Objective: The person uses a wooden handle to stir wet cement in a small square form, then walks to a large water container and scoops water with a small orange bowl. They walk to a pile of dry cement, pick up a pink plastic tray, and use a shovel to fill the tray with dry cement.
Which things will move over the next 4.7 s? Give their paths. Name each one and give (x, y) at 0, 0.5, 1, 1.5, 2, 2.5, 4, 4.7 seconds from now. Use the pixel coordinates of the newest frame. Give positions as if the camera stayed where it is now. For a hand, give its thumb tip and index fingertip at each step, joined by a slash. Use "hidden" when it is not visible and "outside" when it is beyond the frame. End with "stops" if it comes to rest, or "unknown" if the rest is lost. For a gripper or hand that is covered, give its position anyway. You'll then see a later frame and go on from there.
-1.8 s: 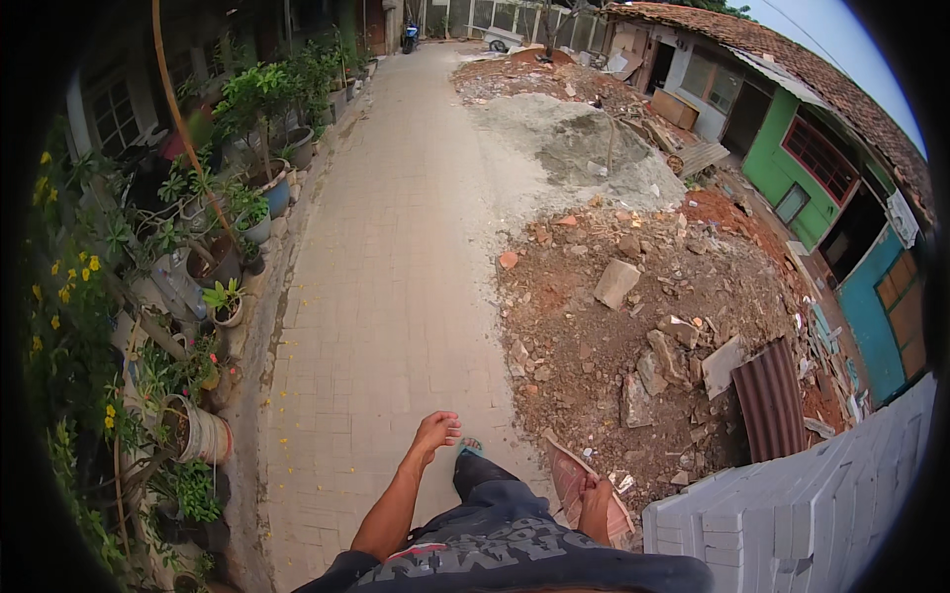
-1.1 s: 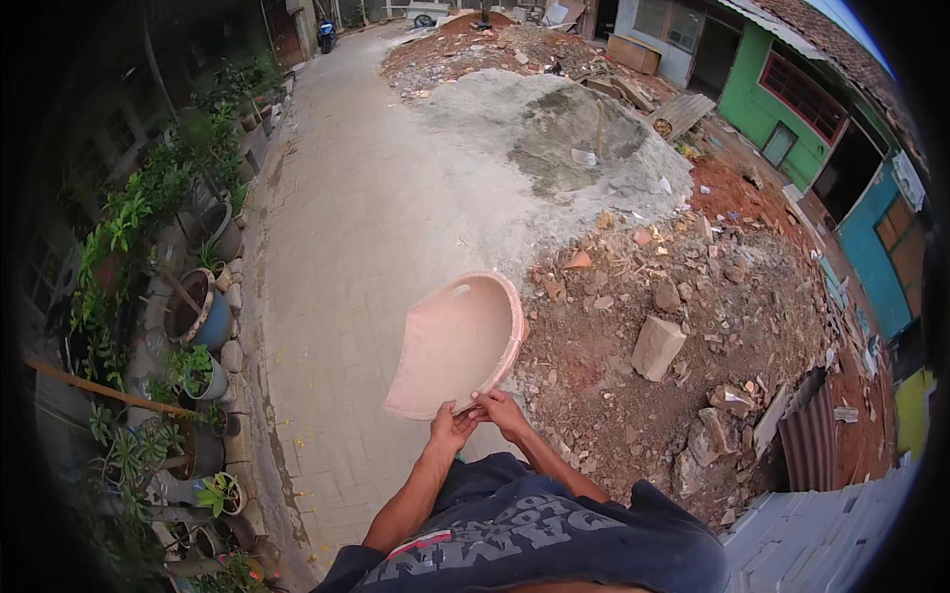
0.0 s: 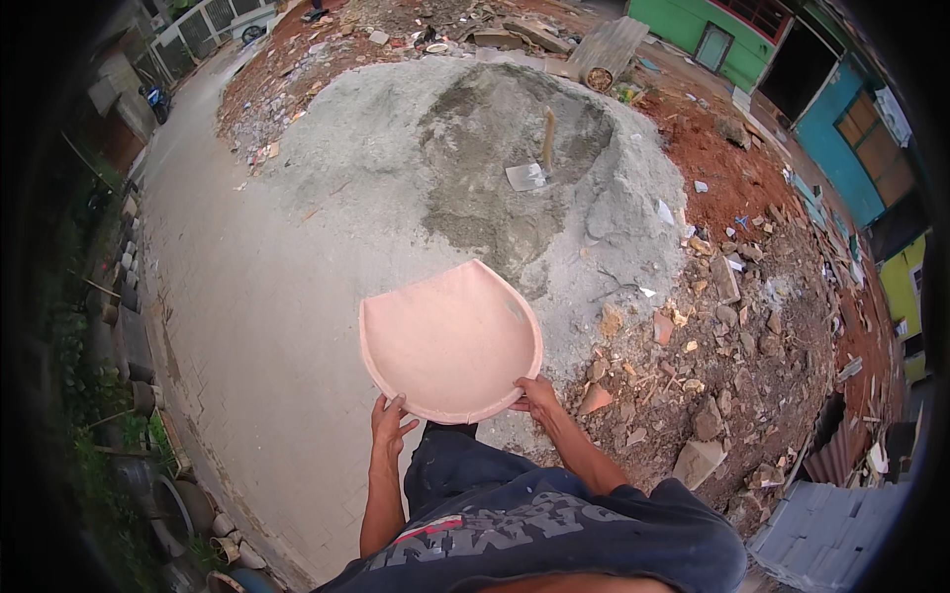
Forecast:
pink plastic scoop tray: (450, 342) (477, 193) (452, 184) (441, 204) (437, 209) (451, 210) (465, 227) (466, 230)
hoe with wooden handle and metal blade: (546, 147) (546, 147) (546, 147) (546, 182) (520, 153) (506, 129) (485, 144) (509, 121)
left hand: (405, 397)/(399, 394) (443, 233)/(446, 243) (430, 187)/(425, 201) (413, 195)/(410, 208) (410, 209)/(408, 221) (427, 217)/(422, 224) (438, 241)/(436, 248) (436, 245)/(435, 251)
right hand: (516, 381)/(515, 375) (519, 221)/(519, 234) (564, 135)/(559, 151) (537, 178)/(540, 188) (509, 155)/(512, 157) (497, 129)/(497, 130) (473, 137)/(475, 137) (502, 128)/(505, 131)

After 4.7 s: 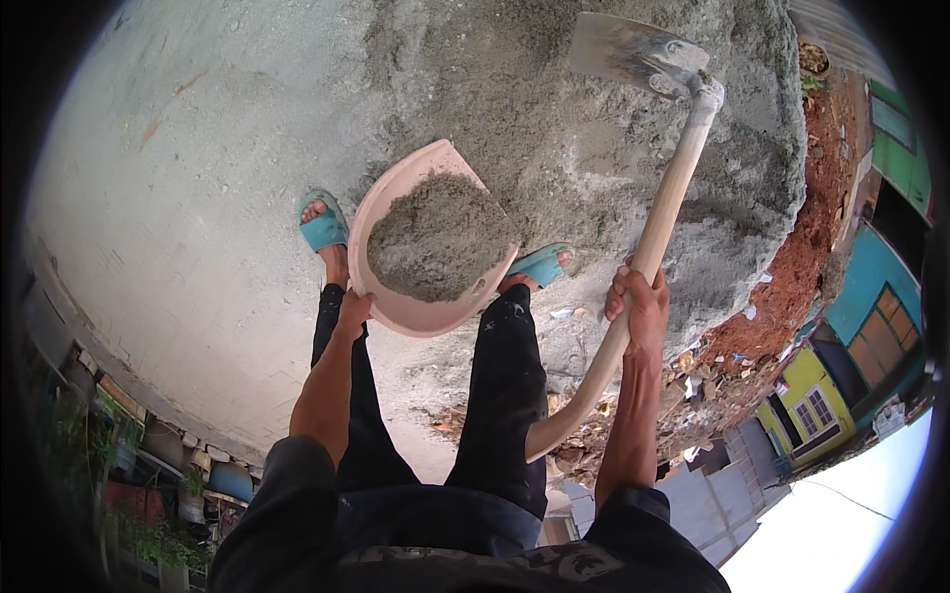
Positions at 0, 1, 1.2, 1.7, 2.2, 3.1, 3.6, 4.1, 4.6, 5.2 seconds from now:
hoe with wooden handle and metal blade: (663, 215) (527, 241) (516, 311) (619, 118) (485, 135) (523, 293) (516, 343) (605, 179) (503, 212) (541, 297)
right hand: (626, 266)/(629, 261) (510, 279)/(514, 276) (508, 384)/(512, 376) (616, 91)/(615, 95) (469, 128)/(474, 132) (506, 335)/(509, 328) (507, 418)/(512, 408) (585, 167)/(592, 169) (488, 206)/(494, 204) (523, 369)/(529, 360)

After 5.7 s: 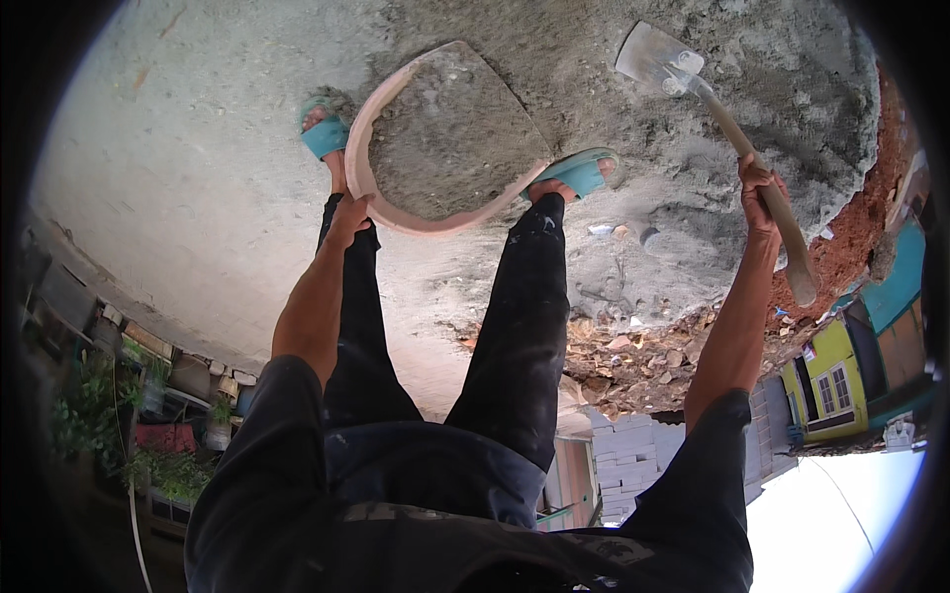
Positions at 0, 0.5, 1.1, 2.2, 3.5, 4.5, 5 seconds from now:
pink plastic scoop tray: (444, 139) (444, 140) (437, 146) (453, 547) (402, 492) (416, 472) (448, 475)
left hand: (371, 194)/(364, 196) (359, 166)/(349, 150) (377, 143)/(371, 131) (369, 552)/(345, 510) (432, 493)/(431, 478) (437, 478)/(436, 469) (463, 481)/(462, 473)
right hand: (771, 167)/(747, 148) (524, 190)/(523, 190) (481, 200)/(490, 197) (478, 550)/(481, 543) (368, 501)/(364, 495) (392, 474)/(391, 471) (425, 477)/(424, 475)

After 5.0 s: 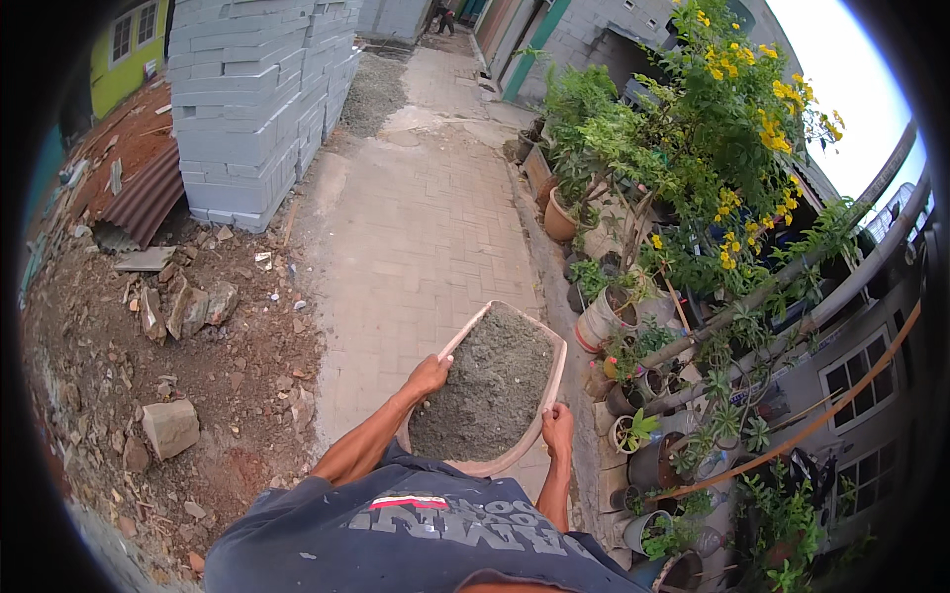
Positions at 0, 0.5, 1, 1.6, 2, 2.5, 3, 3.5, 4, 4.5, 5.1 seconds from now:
pink plastic scoop tray: (484, 388) (488, 260) (473, 178) (480, 131) (475, 114) (481, 95) (480, 85) (473, 71) (469, 66) (459, 61) (448, 50)
left hand: (454, 357)/(444, 372) (464, 236)/(455, 248) (452, 160)/(446, 171) (466, 116)/(460, 124) (462, 102)/(458, 109) (472, 84)/(468, 90) (472, 75)/(468, 80) (467, 61)/(463, 66) (463, 59)/(459, 63) (452, 54)/(449, 58) (441, 46)/(439, 49)
right hand: (546, 413)/(549, 410) (531, 282)/(533, 283) (507, 188)/(508, 189) (504, 141)/(505, 142) (496, 123)/(498, 124) (499, 102)/(501, 104) (495, 93)/(496, 95) (487, 79)/(487, 80) (480, 72)/(480, 74) (469, 67)/(470, 68) (457, 53)/(457, 54)

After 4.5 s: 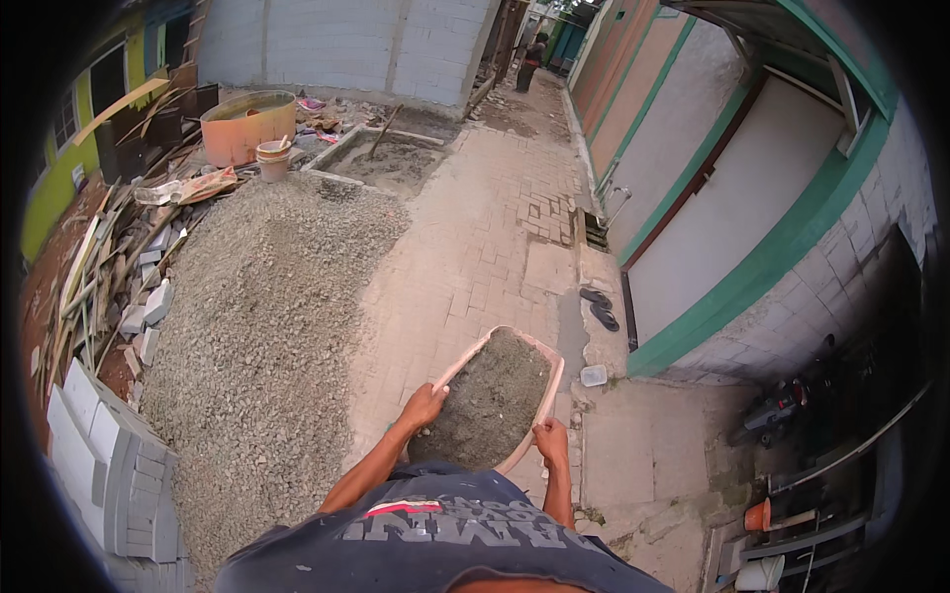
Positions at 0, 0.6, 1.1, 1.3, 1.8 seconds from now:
pink plastic scoop tray: (487, 400) (460, 247) (465, 189) (467, 167) (457, 143)
left hand: (445, 387)/(434, 396) (430, 232)/(424, 247) (442, 168)/(435, 182) (447, 146)/(440, 159) (439, 130)/(433, 140)
right hand: (533, 427)/(535, 424) (502, 255)/(503, 257) (500, 204)/(502, 206) (499, 182)/(502, 184) (484, 151)/(487, 153)

